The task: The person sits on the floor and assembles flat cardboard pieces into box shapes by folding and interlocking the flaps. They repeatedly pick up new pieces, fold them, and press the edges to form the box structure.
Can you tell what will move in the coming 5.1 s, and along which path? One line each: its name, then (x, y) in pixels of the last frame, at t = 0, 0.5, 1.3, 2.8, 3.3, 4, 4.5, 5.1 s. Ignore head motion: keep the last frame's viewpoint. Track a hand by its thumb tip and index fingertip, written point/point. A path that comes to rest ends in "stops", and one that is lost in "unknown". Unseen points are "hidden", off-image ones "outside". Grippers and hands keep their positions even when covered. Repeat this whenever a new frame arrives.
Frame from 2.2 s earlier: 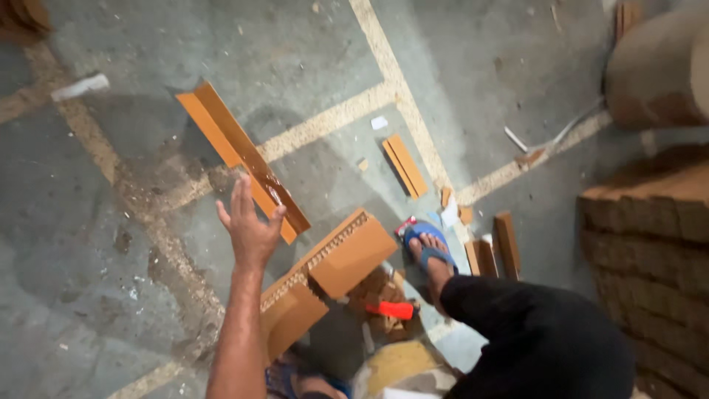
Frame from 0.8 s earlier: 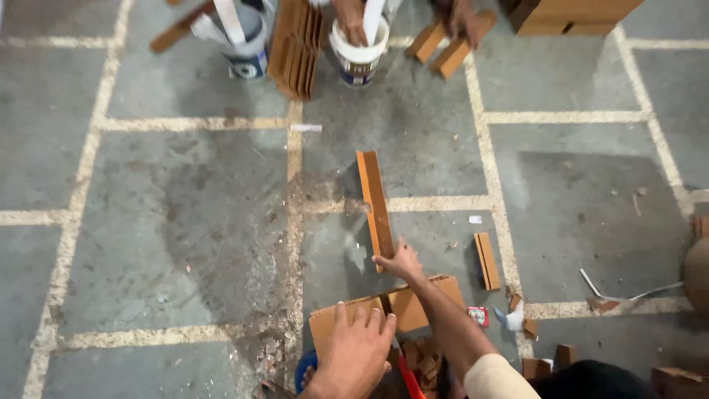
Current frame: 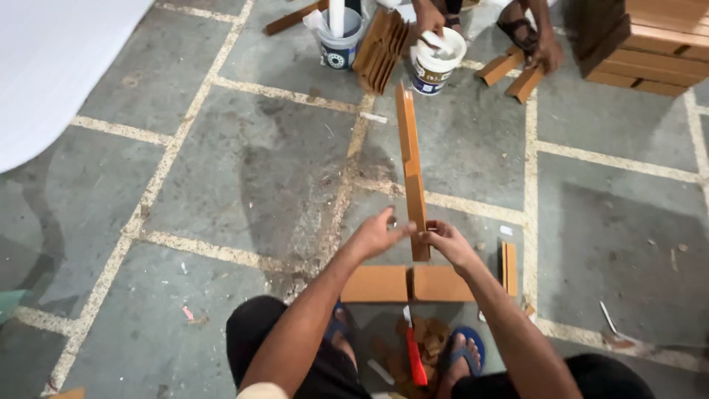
brown L-shaped cardboard edge strip: (411, 172) (407, 230) (428, 247) (453, 281) (443, 248) (394, 206) (359, 213) (433, 289)
left hand: (416, 231)/(397, 206) (430, 284)/(429, 266) (437, 297)/(429, 281) (453, 300)/(442, 235) (442, 304)/(436, 274) (417, 252)/(411, 250) (402, 255)/(387, 229) (416, 300)/(429, 277)
right hand: (423, 236)/(420, 227) (424, 322)/(423, 292) (438, 302)/(468, 253) (452, 292)/(455, 280) (478, 298)/(490, 249) (410, 305)/(408, 293) outside (498, 304)/(503, 265)

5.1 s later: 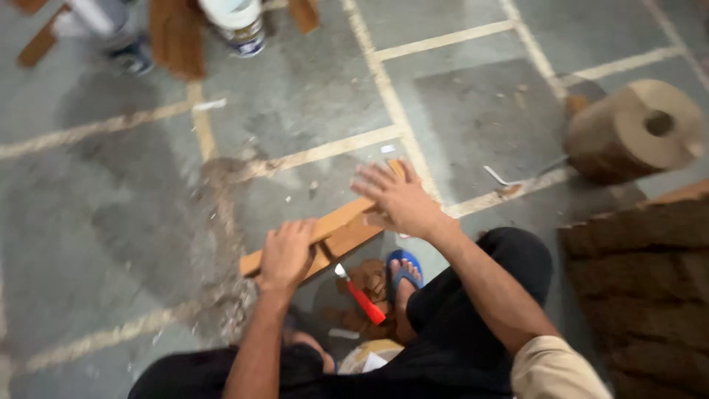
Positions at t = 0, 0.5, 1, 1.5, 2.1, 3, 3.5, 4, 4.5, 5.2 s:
brown L-shaped cardboard edge strip: (327, 226) (331, 225) (334, 232) (342, 229) (340, 225) (311, 175) (336, 119) (310, 215) (314, 214) (320, 219)
left hand: (312, 244)/(312, 217) (309, 243)/(310, 225) (314, 244)/(313, 231) (309, 258)/(311, 223) (297, 236)/(295, 232) (311, 248)/(333, 230) (283, 221)/(290, 210) (267, 226)/(236, 216) (304, 264)/(294, 218) (303, 249)/(304, 213)
right hand: (376, 209)/(363, 174) (355, 224)/(348, 214) (354, 232)/(346, 220) (370, 232)/(362, 216) (369, 230)/(351, 193) (339, 217)/(319, 198) (349, 191)/(341, 174) (343, 207)/(330, 198) (341, 237)/(327, 194) (350, 223)/(334, 197)

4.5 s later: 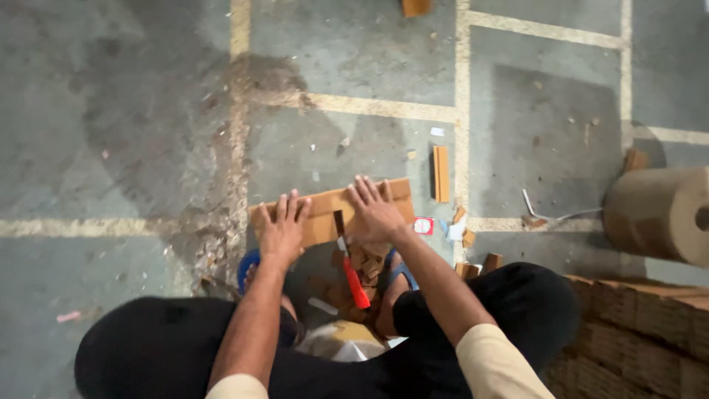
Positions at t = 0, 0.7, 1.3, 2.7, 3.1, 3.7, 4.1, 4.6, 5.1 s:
brown L-shaped cardboard edge strip: (332, 202) (334, 207) (344, 203) hidden (342, 203) (339, 194) (339, 190) (342, 193) (348, 193)
notched honeycomb cardboard block: (337, 224) (337, 224) (337, 224) (337, 224) (340, 220) (335, 216) (337, 212) (341, 214) (345, 211)
left hand: (302, 249)/(308, 198) (305, 231)/(321, 195) (321, 239)/(324, 191) unknown
right hand: (353, 238)/(354, 186) (363, 222)/(358, 190) (377, 245)/(377, 212) (481, 147)/(484, 136) (414, 189)/(411, 200) (420, 182)/(412, 184) (417, 177)/(413, 182) (417, 177)/(413, 184) (377, 208)/(385, 169)

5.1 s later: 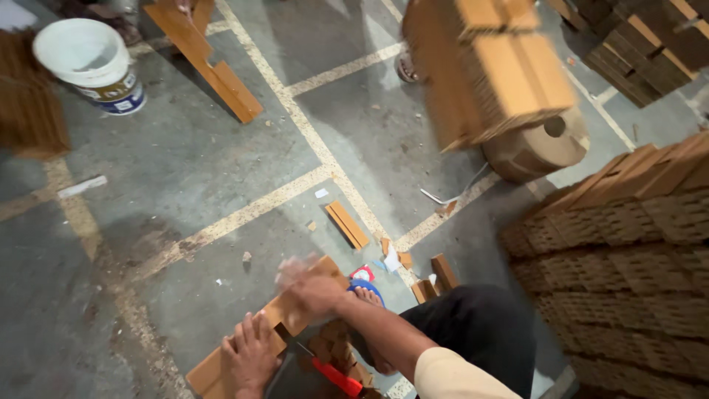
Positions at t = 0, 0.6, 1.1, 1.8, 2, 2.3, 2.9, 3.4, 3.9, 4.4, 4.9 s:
brown L-shaped cardboard edge strip: (266, 319) (254, 334) (265, 328) (267, 338) (272, 328) (277, 330) (272, 329) (274, 344) (265, 355) stops
notched honeycomb cardboard block: (278, 330) (266, 348) (276, 342) (280, 351) (284, 345) (287, 349) (284, 349) (281, 366) (274, 378) (275, 378) (275, 372)
left hand: (275, 351)/(259, 315) (263, 364)/(255, 328) (270, 347)/(265, 322) (273, 367)/(269, 332) (284, 371)/(276, 329) (287, 375)/(278, 331) (285, 364)/(273, 325) (279, 370)/(268, 334) (278, 376)/(259, 343) (185, 384)/(171, 394) (186, 374)/(165, 381)
right hand: (300, 313)/(283, 275) (293, 331)/(269, 315) (274, 335)/(263, 304) (292, 295)/(295, 278) (317, 264)/(322, 252) (333, 252)/(329, 254) (305, 346)/(273, 316) (283, 354)/(260, 341) (274, 362)/(255, 353) (282, 356)/(260, 354) (288, 354)/(255, 350)

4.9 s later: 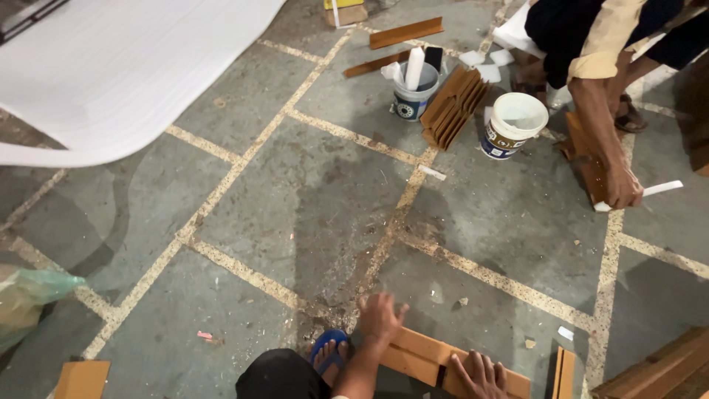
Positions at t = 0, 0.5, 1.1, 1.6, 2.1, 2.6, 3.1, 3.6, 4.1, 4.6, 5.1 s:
brown L-shaped cardboard edge strip: (448, 354) (446, 356) (440, 336) (440, 330) (447, 328) (453, 323) (451, 329) (452, 338) (459, 320) (455, 325) (450, 328)
notched honeycomb cardboard block: (441, 372) (441, 374) (436, 356) (436, 353) (442, 347) (448, 342) (446, 349) (447, 360) (453, 340) (449, 346) (449, 350)
left hand: (403, 302)/(389, 291) (463, 337)/(443, 323) (372, 296)/(367, 306) (370, 297)/(367, 305) (393, 303)/(384, 289) (449, 324)/(440, 310) (444, 320)/(428, 309) (411, 307)/(402, 305) (455, 321)/(448, 310) (450, 318)/(446, 312) (407, 300)/(402, 296)
right hand: (458, 377)/(450, 344) (459, 388)/(454, 357) (447, 366)/(466, 331) (525, 349)/(523, 350) (508, 354)/(529, 351) (460, 327)/(469, 319) (462, 339)/(477, 320) (507, 358)/(517, 350) (464, 329)/(478, 319) (458, 332)/(472, 317) (496, 352)/(514, 342)

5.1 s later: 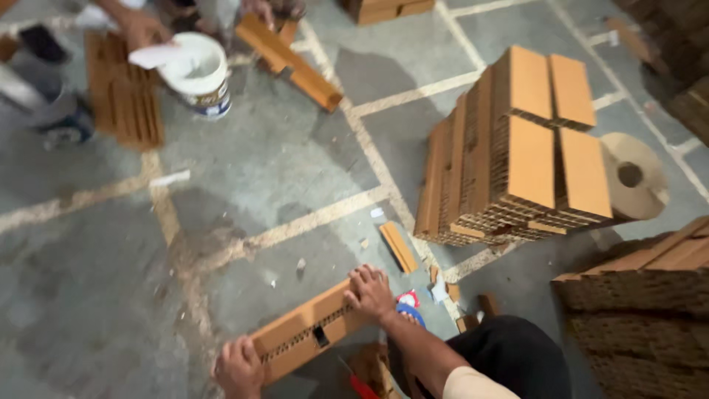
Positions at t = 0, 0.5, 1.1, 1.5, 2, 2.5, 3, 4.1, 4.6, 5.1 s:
notched honeycomb cardboard block: (318, 335) (314, 332) (313, 333) (316, 342) (322, 340) (316, 338) (322, 349) (303, 332) (306, 330) (311, 341)
left hand: (251, 338)/(246, 336) (286, 324)/(270, 318) (295, 316)/(287, 315) (246, 339)/(241, 341) (286, 325)/(269, 326) (302, 314)/(293, 316) (245, 353)/(235, 349) (224, 368)/(211, 376) (296, 346)/(284, 303) (304, 363)/(298, 322)
right hand: (348, 298)/(353, 276) (319, 307)/(324, 280) (308, 317)/(307, 295) (350, 291)/(352, 272) (333, 308)/(336, 286) (312, 317)/(312, 296) (353, 300)/(356, 280) (360, 281)/(371, 273) (323, 332)/(313, 286) (328, 349)/(320, 301)

